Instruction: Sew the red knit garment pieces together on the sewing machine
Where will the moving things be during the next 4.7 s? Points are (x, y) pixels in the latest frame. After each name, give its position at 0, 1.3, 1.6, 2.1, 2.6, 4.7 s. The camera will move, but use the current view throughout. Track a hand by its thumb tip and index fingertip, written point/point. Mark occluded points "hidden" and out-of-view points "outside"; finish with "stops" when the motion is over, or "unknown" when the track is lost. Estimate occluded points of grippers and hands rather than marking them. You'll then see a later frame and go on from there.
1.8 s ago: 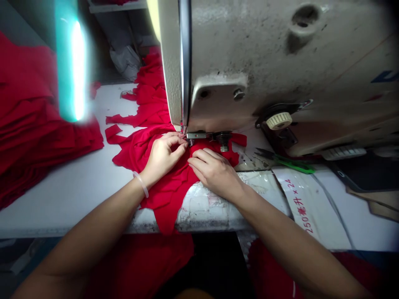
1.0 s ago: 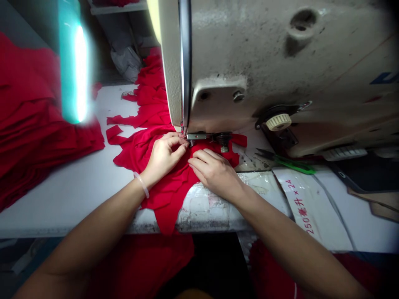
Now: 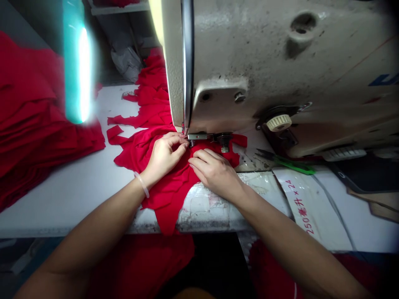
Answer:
left hand: (186, 144)/(188, 146) (185, 144)/(187, 139) (189, 142)/(189, 141) (173, 134)/(172, 138) (189, 140)/(185, 144) (176, 144)/(176, 150)
right hand: (193, 164)/(190, 165) (190, 165)/(188, 164) (191, 166)/(188, 166) (192, 164)/(185, 150) (191, 162)/(186, 143) unknown

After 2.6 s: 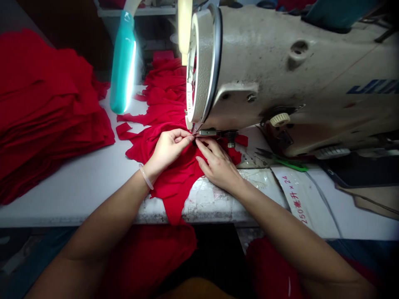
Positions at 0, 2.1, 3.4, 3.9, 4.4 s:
red knit garment piece: (176, 172) (179, 163) (179, 159) (182, 164) (180, 163)
left hand: (199, 136)/(194, 141) (185, 141)/(184, 146) (171, 116)/(171, 127) (191, 142)/(190, 147) (182, 138)/(177, 142)

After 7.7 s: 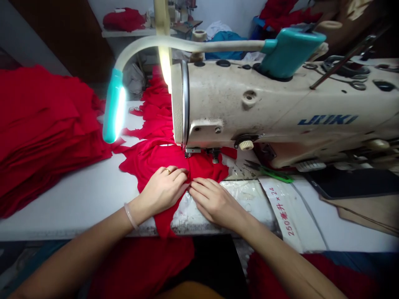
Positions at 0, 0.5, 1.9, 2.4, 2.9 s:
red knit garment piece: (171, 170) (169, 169) (164, 161) (155, 179) (153, 179)
small metal thread snips: (252, 165) (252, 165) hidden (172, 194) (174, 184)
left hand: (188, 183)/(186, 179) (186, 179)/(188, 170) (162, 134)/(162, 132) (161, 164)/(161, 149) (151, 151)/(149, 161)
right hand: (200, 198)/(189, 192) (327, 174)/(324, 168) unknown

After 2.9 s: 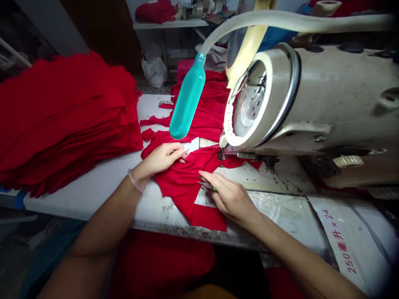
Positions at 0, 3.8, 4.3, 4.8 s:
red knit garment piece: (186, 179) (201, 119) stops
small metal thread snips: (209, 187) (302, 183) hidden hidden
right hand: (213, 186)/(199, 173) (309, 194)/(302, 184) (326, 206)/(321, 200) (247, 240)/(239, 228)

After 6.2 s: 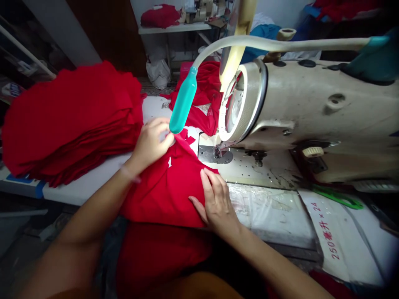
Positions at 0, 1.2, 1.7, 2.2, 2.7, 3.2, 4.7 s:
red knit panel with slit: (171, 187) (218, 191) (212, 187) (217, 188) stops
red knit piece with folded edge: hidden hidden hidden (165, 261) (156, 262) (163, 263) (166, 268)
left hand: (172, 132)/(175, 134) (178, 191)/(179, 158) (180, 194)/(199, 163) unknown
right hand: (194, 195)/(200, 172) (279, 232)/(264, 213) (240, 204)/(243, 212) (216, 248)/(212, 249) (198, 227)/(195, 217) (198, 242)/(199, 232) (206, 253)/(205, 246)

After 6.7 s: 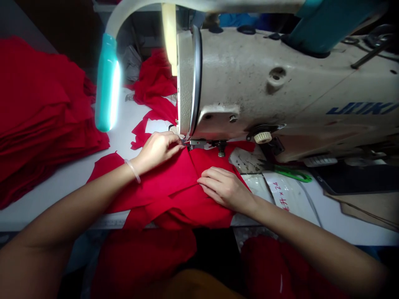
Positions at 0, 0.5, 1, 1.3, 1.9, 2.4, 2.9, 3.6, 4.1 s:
red knit panel with slit: (209, 189) (206, 189) (206, 189) (200, 192) (198, 181) (196, 171) (197, 176) (212, 178) (211, 167)
red knit piece with folded edge: (151, 188) (141, 183) (141, 183) (139, 181) (137, 169) (136, 159) (142, 172) (166, 185) (163, 170)
left hand: (184, 146)/(182, 147) (189, 191)/(197, 181) (188, 192)/(197, 186) (180, 180)/(192, 178) unknown
right hand: (203, 184)/(198, 185) (206, 189)/(198, 187) (208, 191)/(200, 187) (203, 177)/(196, 155) (254, 164)/(246, 158) (333, 173)/(335, 150) (190, 167)/(189, 152) (197, 171)/(190, 158) (214, 183)/(192, 170)

